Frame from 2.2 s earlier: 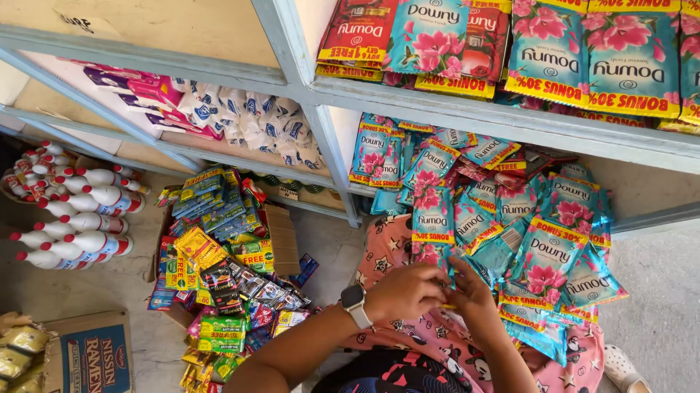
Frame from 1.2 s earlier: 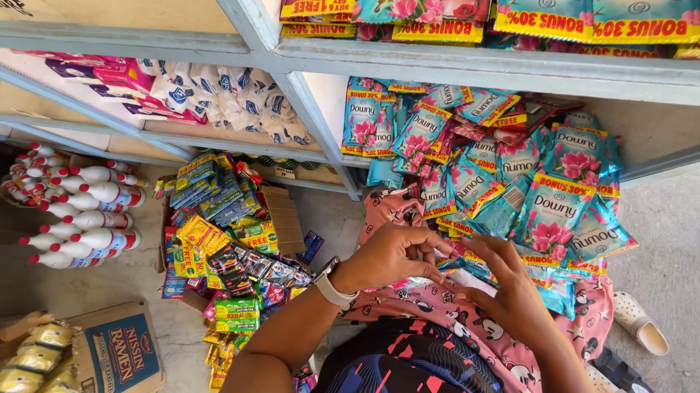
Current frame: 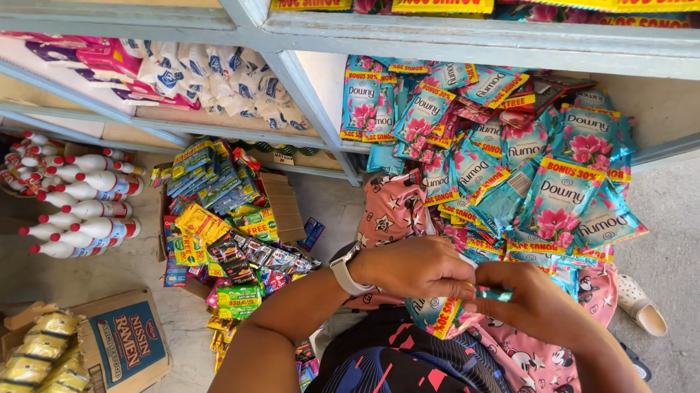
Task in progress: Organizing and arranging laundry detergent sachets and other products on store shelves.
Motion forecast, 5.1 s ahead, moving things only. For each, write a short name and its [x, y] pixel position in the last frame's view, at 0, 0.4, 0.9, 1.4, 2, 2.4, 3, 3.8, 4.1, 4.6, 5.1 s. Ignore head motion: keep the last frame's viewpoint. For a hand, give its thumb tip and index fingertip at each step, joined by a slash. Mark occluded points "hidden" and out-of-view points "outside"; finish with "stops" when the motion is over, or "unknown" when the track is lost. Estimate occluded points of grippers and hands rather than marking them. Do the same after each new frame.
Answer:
blue Downy sachet strip with hummingbird: [437, 313] [444, 325] [434, 336] [449, 326] [440, 316] [444, 315] [438, 303] [434, 281] [360, 239] [377, 202] [437, 161]
blue Downy sachet strip: [490, 300] [484, 331] [485, 339] [491, 334] [507, 353] [505, 343] [533, 352] [522, 333] [510, 254] [394, 69] [394, 69]
left hand: [469, 301]/[462, 295] [474, 307]/[467, 299] [455, 342]/[434, 312] [474, 324]/[467, 314] [452, 327]/[447, 305] [462, 321]/[452, 309] [450, 327]/[445, 294] [447, 304]/[455, 292] [370, 235]/[372, 231] [379, 186]/[386, 186] [398, 189]/[407, 177]
right hand: [470, 300]/[474, 277] [474, 310]/[481, 307] [464, 330]/[489, 317] [485, 323]/[490, 319] [457, 337]/[474, 321] [475, 322]/[478, 314] [468, 326]/[490, 316] [481, 303]/[468, 297] [492, 218]/[487, 218] [391, 245]/[402, 227] [434, 198]/[443, 178]

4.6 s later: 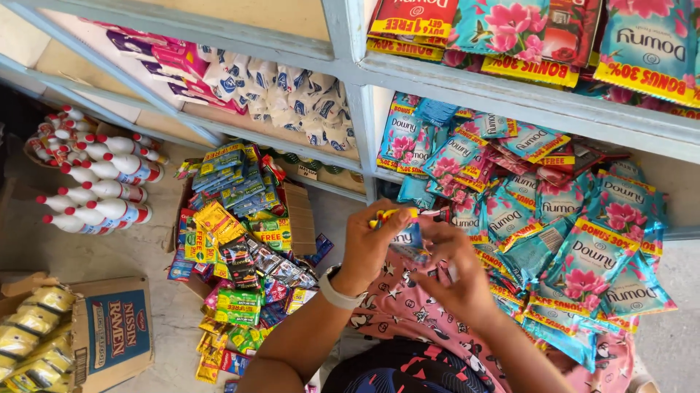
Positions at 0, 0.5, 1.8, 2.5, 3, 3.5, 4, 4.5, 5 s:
blue Downy sachet strip with hummingbird: [407, 231] [490, 205] outside outside stops
blue Downy sachet strip with pink flowers: [399, 138] [399, 138] [399, 138] [399, 138] [397, 123] [404, 188] [414, 237] [446, 319] [450, 349]
blue Downy sachet strip: hidden hidden hidden hidden hidden [416, 195] [411, 206] [414, 304] [432, 340]
left hand: [407, 216]/[413, 216] [433, 222]/[448, 213] [516, 2]/outside [418, 193]/[412, 188] [416, 134]/[411, 112] [437, 226]/[449, 210] [428, 229]/[432, 220] [447, 298]/[453, 301] [456, 328]/[450, 319]
right hand: [411, 275]/[427, 259] [472, 237]/[486, 221] [544, 64]/[570, 26] [562, 84]/[585, 37] [567, 73]/[595, 28] [457, 180]/[420, 191] [449, 264]/[441, 258] [478, 328]/[466, 325] [472, 335]/[509, 334]

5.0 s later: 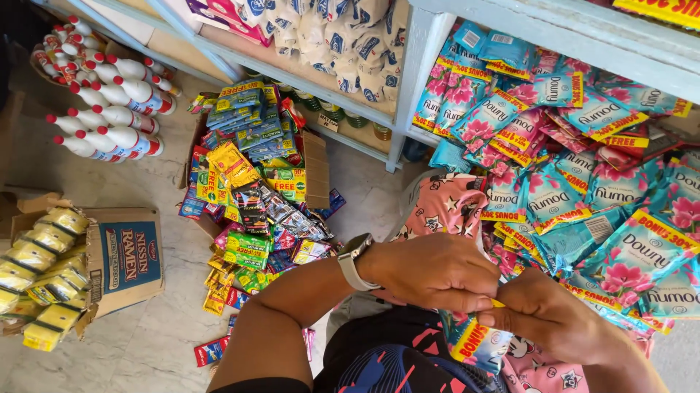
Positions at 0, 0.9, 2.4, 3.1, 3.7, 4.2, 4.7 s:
blue Downy sachet strip with pink flowers: [481, 338] [493, 337] [514, 346] [570, 324] outside outside outside
blue Downy sachet strip: [454, 322] [472, 321] [448, 309] [485, 199] [510, 84] stops
left hand: [482, 312]/[473, 300] [486, 324]/[479, 307] [468, 344]/[466, 309] [502, 240]/[472, 211] [616, 209]/outside outside outside
right hand: [487, 317]/[528, 320] [493, 321]/[508, 326] [484, 335]/[497, 325] [584, 304]/[575, 300] outside outside outside

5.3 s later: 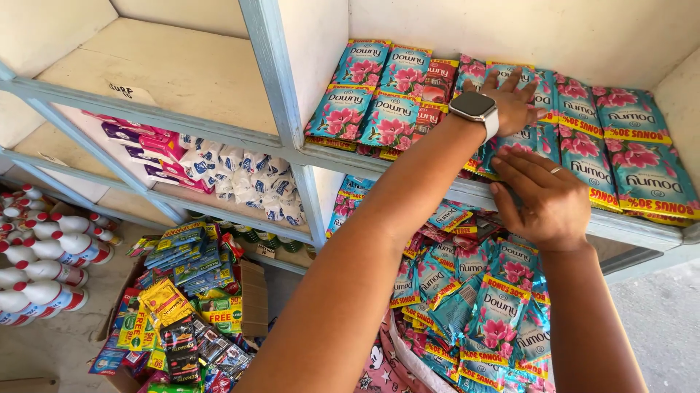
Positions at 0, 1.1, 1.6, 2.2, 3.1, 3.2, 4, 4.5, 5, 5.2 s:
blue Downy sachet strip with pink flowers: [514, 115] [429, 186] stops
blue Downy sachet strip with yellow band: hidden hidden hidden [374, 203] [402, 388] outside outside [410, 330] [405, 332] [393, 335]
blue Downy sachet strip: hidden hidden hidden [372, 205] [369, 367] [364, 373] [366, 390] [397, 336] [383, 343] [375, 338]
left hand: [548, 112]/[538, 80] [390, 229]/[395, 208] [380, 205]/[371, 193] [378, 189]/[373, 189] [396, 342]/[402, 348] [395, 353]/[399, 360] [399, 362]/[386, 354] [357, 293]/[357, 317] [379, 327]/[370, 304] [380, 323]/[382, 313]
right hand: [497, 177]/[497, 160] [447, 345]/[445, 336] [429, 354]/[427, 344] [428, 355]/[426, 347] [409, 360]/[415, 375] [408, 366]/[412, 377] [410, 371]/[412, 375] [446, 333]/[437, 327] [407, 374]/[404, 364] outside/[415, 387]

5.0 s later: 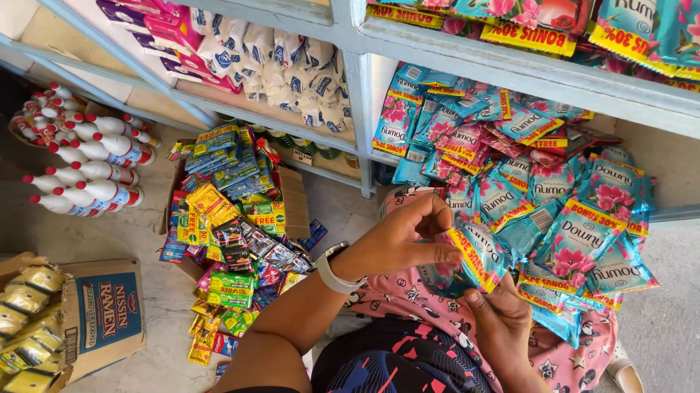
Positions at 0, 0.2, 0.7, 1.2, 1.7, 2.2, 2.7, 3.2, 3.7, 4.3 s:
blue Downy sachet strip with yellow band: [476, 257] [472, 266] [455, 310] [461, 310] [469, 308] [459, 336] [466, 326] [477, 329] [477, 339] [490, 345]
blue Downy sachet strip: [448, 267] [448, 268] [446, 298] [447, 305] [465, 305] [449, 323] [460, 316] [452, 318] [457, 321] [439, 319]
left hand: [455, 257]/[441, 229] [455, 252]/[455, 239] [461, 295]/[470, 284] [479, 290]/[469, 272] [497, 280]/[488, 267] [458, 325]/[452, 299] [474, 321]/[465, 302] [446, 344]/[431, 299] [462, 336]/[463, 310] [459, 356]/[455, 317]
right hand: [468, 294]/[465, 284] [467, 315]/[473, 304] [471, 286]/[464, 276] [478, 288]/[482, 277] [490, 289]/[495, 284] [467, 325]/[459, 312] [477, 316]/[478, 312] [471, 344]/[467, 319] [467, 333]/[498, 330] [474, 348]/[479, 336]

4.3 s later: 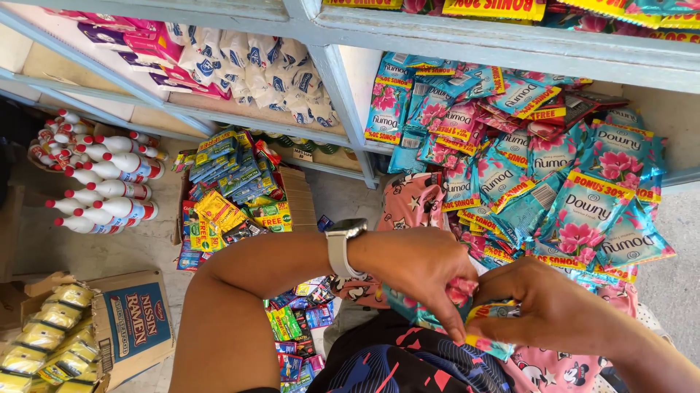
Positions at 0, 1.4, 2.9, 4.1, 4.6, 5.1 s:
blue Downy sachet strip with yellow band: [490, 330] [672, 146] outside hidden hidden hidden
blue Downy sachet strip: [427, 308] [408, 140] hidden [469, 81] [436, 83] [429, 115]
left hand: [456, 343]/[453, 304] [524, 205]/[597, 195] outside [471, 78]/[466, 53] [434, 97]/[430, 95] [412, 115]/[406, 92]
right hand: [475, 334]/[480, 321] outside outside [556, 244]/[556, 238] [538, 251]/[538, 246] [516, 257]/[510, 251]

